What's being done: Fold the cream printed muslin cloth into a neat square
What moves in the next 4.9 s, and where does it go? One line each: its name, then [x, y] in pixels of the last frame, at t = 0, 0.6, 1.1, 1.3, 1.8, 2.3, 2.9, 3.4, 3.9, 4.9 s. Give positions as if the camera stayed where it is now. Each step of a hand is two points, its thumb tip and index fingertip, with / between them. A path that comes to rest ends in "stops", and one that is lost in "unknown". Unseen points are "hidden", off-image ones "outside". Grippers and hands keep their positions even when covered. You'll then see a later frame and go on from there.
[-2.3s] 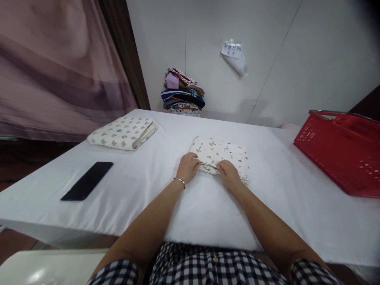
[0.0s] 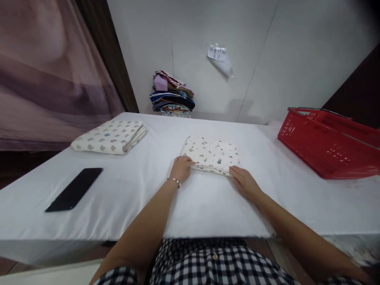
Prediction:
left hand: [188, 166]/[197, 165] [196, 166]/[199, 162] stops
right hand: [233, 178]/[227, 170] [237, 173]/[232, 170] [233, 170]/[230, 171] [235, 169]/[233, 172] [235, 171]/[231, 172] [235, 171]/[233, 173] [234, 173]/[233, 176] [236, 171]/[233, 173] [235, 175]/[232, 173] [208, 169]/[206, 159]

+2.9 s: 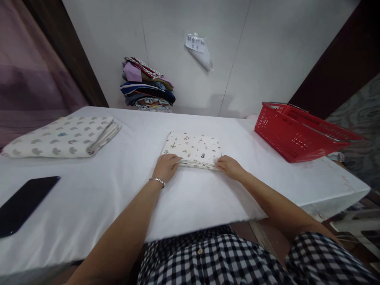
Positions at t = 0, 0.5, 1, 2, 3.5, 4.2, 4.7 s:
left hand: [178, 163]/[182, 160] [177, 163]/[182, 160] [178, 164]/[182, 160] [178, 164]/[180, 162] [184, 149]/[177, 143] [183, 150]/[177, 144] [184, 140]/[178, 135]
right hand: [217, 166]/[216, 169] [219, 165]/[216, 166] [217, 169]/[215, 167] [191, 165]/[189, 155] [201, 153]/[202, 148] [201, 144]/[205, 138] [201, 144]/[205, 138]

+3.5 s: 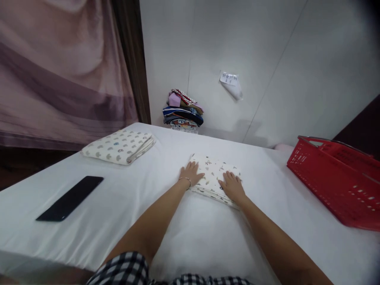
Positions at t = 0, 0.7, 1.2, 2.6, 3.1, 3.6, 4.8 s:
folded cream muslin cloth with small prints: [214, 177] [214, 180] [214, 181] [214, 181] [228, 173] stops
left hand: [204, 174]/[198, 165] [203, 175]/[198, 166] [206, 164]/[201, 157] [194, 167]/[187, 170] [208, 169]/[202, 171] [203, 180]/[204, 182] [207, 187]/[202, 181]
right hand: [221, 182]/[223, 175] [222, 171]/[227, 165] [222, 171]/[227, 165] [236, 182]/[244, 177] [247, 172]/[256, 167] [232, 180]/[229, 175] [209, 190]/[207, 180]

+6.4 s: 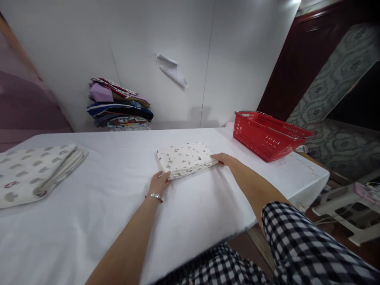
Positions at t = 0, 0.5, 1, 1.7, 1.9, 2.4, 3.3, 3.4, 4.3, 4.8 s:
folded cream muslin cloth with small prints: [185, 158] [184, 160] [184, 163] [181, 169] stops
left hand: [169, 172]/[163, 170] [165, 171]/[158, 169] [160, 176]/[154, 171] [166, 179]/[167, 171] [196, 181]/[198, 182] [209, 181]/[206, 184] [211, 183]/[210, 183] stops
right hand: [210, 157]/[215, 159] [210, 159]/[211, 159] [210, 163]/[211, 162] [214, 177]/[211, 177] [214, 178]/[215, 181] [212, 182]/[213, 184] [215, 181]/[216, 186] [214, 182]/[215, 186] [213, 184]/[213, 187] [214, 181]/[214, 184]

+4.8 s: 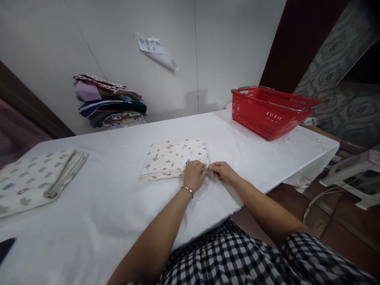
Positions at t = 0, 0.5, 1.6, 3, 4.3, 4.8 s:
left hand: [206, 170]/[206, 168] [206, 169]/[207, 168] [206, 168]/[206, 167] [203, 168]/[204, 164] [205, 173]/[207, 170] [146, 171]/[143, 176]
right hand: [210, 167]/[210, 170] [209, 169]/[213, 172] [207, 171]/[212, 173] [204, 172]/[211, 174] [207, 167]/[208, 162] [207, 167]/[208, 162]

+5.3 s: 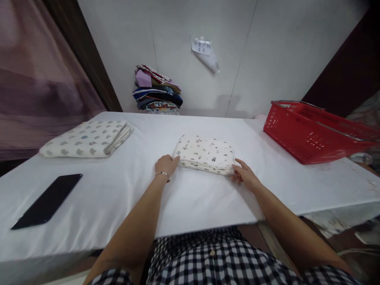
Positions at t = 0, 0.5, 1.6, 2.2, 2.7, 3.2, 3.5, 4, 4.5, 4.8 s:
left hand: [179, 157]/[174, 163] [175, 156]/[172, 161] [192, 165]/[188, 155] [192, 166]/[187, 155] [193, 166]/[187, 156] [192, 164]/[187, 156] [193, 164]/[187, 156] [194, 165]/[188, 156] [176, 156]/[173, 153] [176, 157]/[173, 153]
right hand: [232, 165]/[235, 159] [232, 165]/[234, 156] [232, 169]/[235, 161] [213, 160]/[219, 152] [214, 145]/[221, 139] [214, 143]/[219, 138] [215, 143]/[216, 139] [212, 167]/[211, 158] [229, 156]/[231, 150] [233, 159]/[236, 155]

